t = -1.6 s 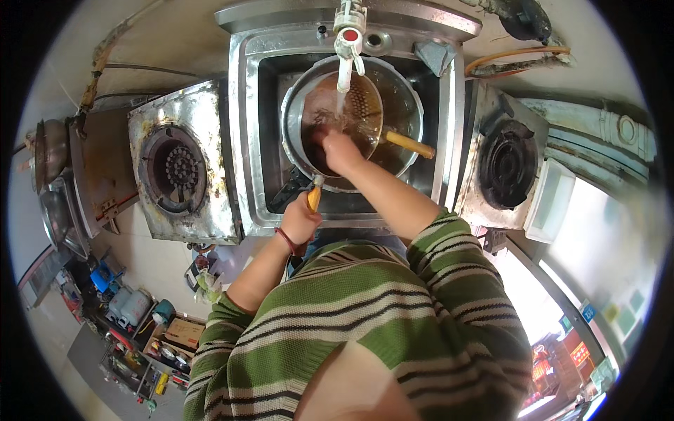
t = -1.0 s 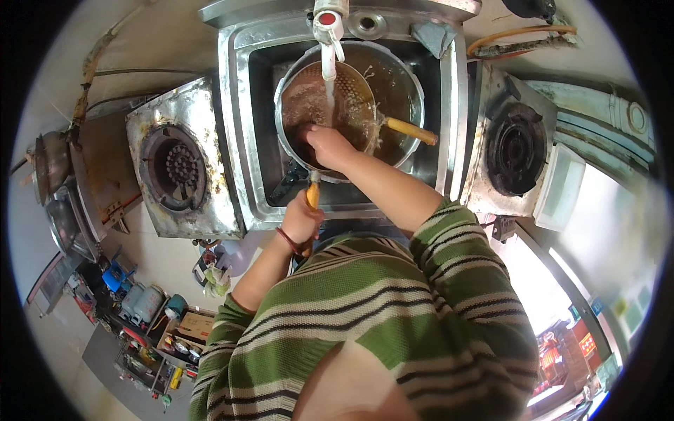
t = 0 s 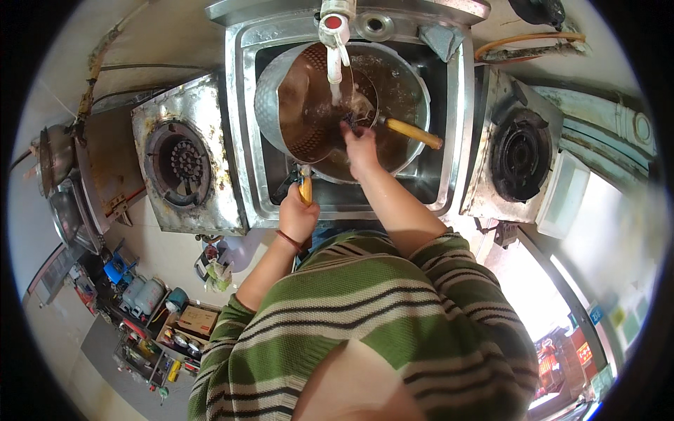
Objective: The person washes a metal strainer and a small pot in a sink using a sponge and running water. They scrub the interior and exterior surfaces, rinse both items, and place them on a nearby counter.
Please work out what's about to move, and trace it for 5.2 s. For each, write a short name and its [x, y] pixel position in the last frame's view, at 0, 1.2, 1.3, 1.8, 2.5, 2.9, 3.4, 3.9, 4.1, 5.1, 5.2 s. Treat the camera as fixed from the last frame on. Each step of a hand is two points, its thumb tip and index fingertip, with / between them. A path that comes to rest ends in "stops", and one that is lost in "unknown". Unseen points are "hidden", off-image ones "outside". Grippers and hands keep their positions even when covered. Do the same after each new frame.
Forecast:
perforated metal strainer with yellow handle: [305, 105] [302, 114] [298, 112] [293, 103] [312, 126] [333, 140] [329, 125] [321, 102] [316, 113] [335, 135] [319, 130]
dark steel wool scrubber: [352, 125] [350, 90] [353, 79] [330, 98] [340, 78] [342, 75] [343, 72] [331, 146] [363, 99] [349, 84] [357, 94]
left hand: [313, 201]/[303, 192] [322, 223]/[314, 213] [321, 221]/[314, 208] [323, 208]/[313, 203] [319, 232]/[313, 224] [282, 218]/[284, 212] [291, 222]/[291, 208] [317, 200]/[311, 185] [311, 221]/[307, 206] [298, 222]/[293, 213] [297, 226]/[292, 219]
right hand: [341, 125]/[354, 128] [336, 95]/[345, 94] [332, 78]/[342, 80] [321, 99]/[332, 97] [335, 88]/[336, 74] [306, 106]/[306, 104] [337, 76]/[343, 68] [326, 139]/[326, 138] [353, 109]/[365, 103] [354, 91]/[351, 76] [364, 103]/[364, 84]

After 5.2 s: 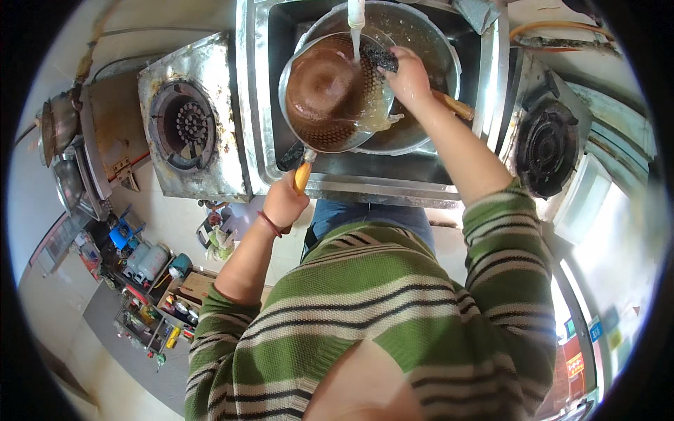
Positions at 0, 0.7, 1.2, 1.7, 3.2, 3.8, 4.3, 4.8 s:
perforated metal strainer with yellow handle: [336, 93] [349, 105] [358, 106] [351, 104] [350, 98] [363, 102] [367, 95] [355, 98]
dark steel wool scrubber: [381, 58] [314, 113] [332, 123] [350, 121] [368, 83] [392, 106] [391, 45] [376, 77]
left hand: [304, 195]/[299, 187] [322, 191]/[312, 180] [324, 195]/[322, 181] [329, 200]/[327, 188] [325, 198]/[324, 183] [324, 194]/[320, 182] [326, 195]/[336, 185] [341, 192]/[331, 184]
right hand: [389, 68]/[390, 48] [306, 117]/[306, 108] [329, 129]/[332, 114] [346, 124]/[344, 115] [371, 86]/[373, 78] [396, 120]/[386, 114] [407, 38]/[391, 25] [346, 68]/[334, 57]

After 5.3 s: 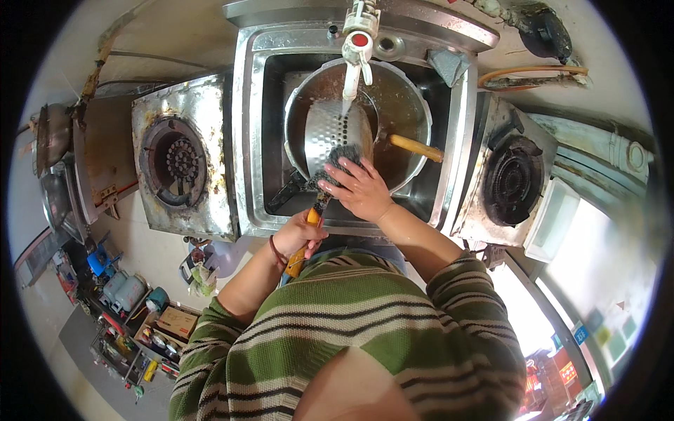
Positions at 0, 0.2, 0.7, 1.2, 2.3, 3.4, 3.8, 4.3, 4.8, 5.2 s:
perforated metal strainer with yellow handle: [338, 142] [339, 147] [314, 158] [323, 163] [316, 156] [336, 128] [333, 138] [337, 142] [312, 148] [343, 135]
dark steel wool scrubber: [342, 162] [354, 169] [327, 149] [326, 157] [304, 109] [351, 152] [374, 110] [334, 128] [392, 124] [375, 72]
left hand: [326, 234]/[318, 225] [329, 241]/[323, 233] [308, 241]/[299, 241] [306, 243]/[303, 237] [274, 218]/[273, 209] [318, 219]/[316, 208] [322, 231]/[317, 216] [307, 226]/[302, 218] [275, 221]/[271, 217] [298, 206]/[293, 203]
right hand: [339, 193]/[321, 183] [346, 192]/[336, 183] [328, 179]/[313, 160] [319, 182]/[304, 166] [305, 126]/[299, 115] [340, 168]/[345, 147] [373, 120]/[364, 104] [320, 163]/[309, 143] [395, 124]/[392, 109] [352, 66]/[373, 58]

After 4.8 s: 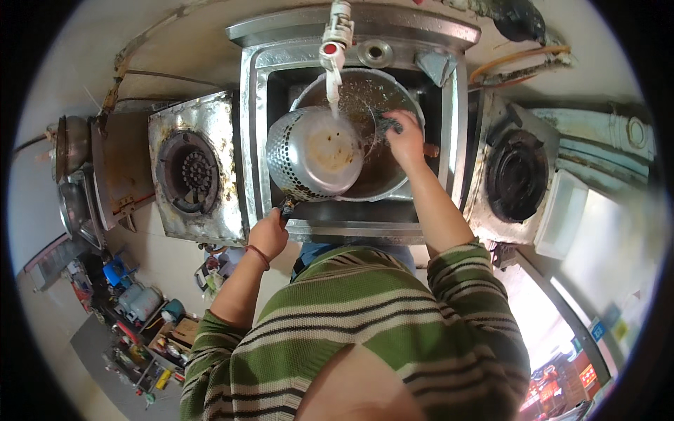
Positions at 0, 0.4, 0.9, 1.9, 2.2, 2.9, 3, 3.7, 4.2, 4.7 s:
perforated metal strainer with yellow handle: [315, 154] [341, 139] [345, 132] [346, 143] [356, 134] [343, 136] [341, 124] [333, 124] [331, 139] [396, 119]
dark steel wool scrubber: [386, 125] [352, 74] [334, 88] [363, 100] [324, 144] [399, 132] [398, 133] [351, 107] [341, 110] hidden
left hand: [282, 222]/[278, 218] [303, 207]/[298, 204] [308, 198]/[305, 193] [292, 199]/[293, 195] [296, 195]/[295, 192] [300, 200]/[297, 198] [307, 197]/[303, 194] [328, 210]/[322, 204] [310, 215]/[304, 208] [319, 145]/[316, 139]
right hand: [389, 125]/[385, 111] [332, 72]/[349, 62] [330, 68]/[346, 64] [358, 106]/[356, 90] [329, 175]/[312, 164] [397, 122]/[388, 113] [398, 126]/[393, 116] [348, 125]/[338, 108] [345, 123]/[339, 105] [456, 122]/[427, 111]

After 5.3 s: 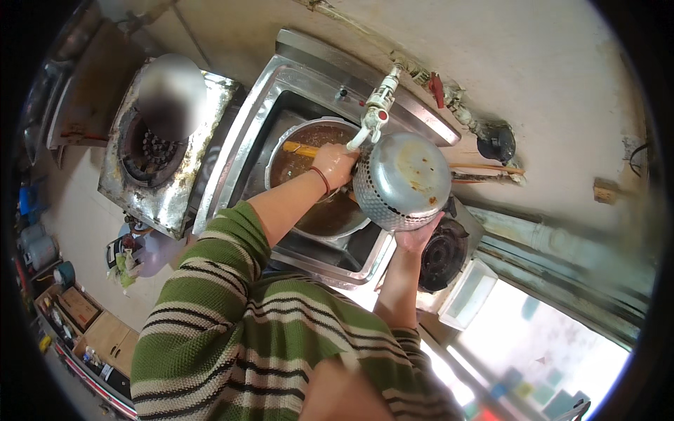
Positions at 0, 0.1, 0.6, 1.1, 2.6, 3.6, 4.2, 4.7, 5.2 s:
perforated metal strainer with yellow handle: [401, 181] [402, 182] [410, 183] [403, 178] [390, 169] [328, 170] [318, 167] [317, 168] [313, 161]
dark steel wool scrubber: hidden hidden hidden hidden hidden [345, 154] [324, 145] [339, 142] [333, 138]
left hand: [346, 168]/[344, 157] [335, 165]/[332, 156] [326, 155]/[324, 150] [343, 165]/[344, 154] [306, 162]/[305, 153] [283, 245]/[275, 241] [268, 239]/[266, 233] [263, 245]/[264, 236] [260, 240]/[259, 231]
right hand: [446, 211]/[430, 187] [448, 211]/[431, 187] [453, 213]/[435, 190] [453, 205]/[433, 182] [433, 190]/[418, 172] [337, 161]/[343, 147] [308, 138]/[317, 131] [321, 140]/[329, 132] [303, 151]/[306, 139]

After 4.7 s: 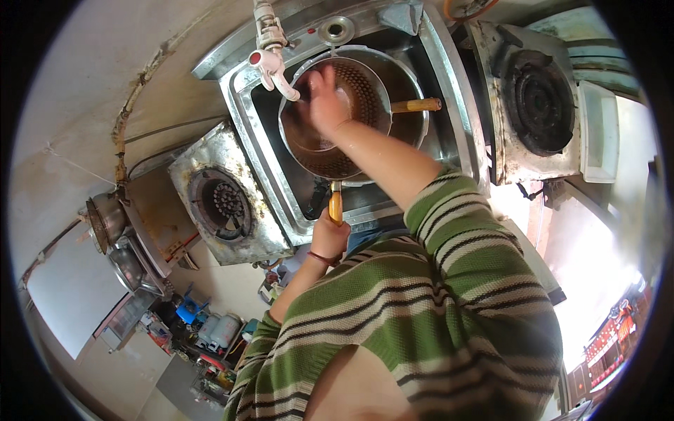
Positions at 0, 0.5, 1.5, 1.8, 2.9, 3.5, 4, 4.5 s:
perforated metal strainer with yellow handle: [335, 118] [324, 116] [317, 118] [330, 120] [317, 118] [328, 105] [329, 107] [396, 87]
dark steel wool scrubber: [310, 89] [310, 87] [297, 155] [320, 84] [355, 22] stops
left hand: [343, 222]/[340, 212] [334, 221]/[331, 213] [331, 219]/[327, 210] [343, 225]/[338, 215] [274, 202]/[273, 199] [260, 185]/[261, 183] [252, 167]/[253, 165] [297, 108]/[294, 106]
right hand: [304, 99]/[302, 87] [308, 118]/[299, 107] [303, 161]/[296, 152] [317, 98]/[312, 91] [329, 81]/[327, 69] [347, 47]/[337, 52] [339, 79]/[336, 67] [465, 72]/[438, 64]

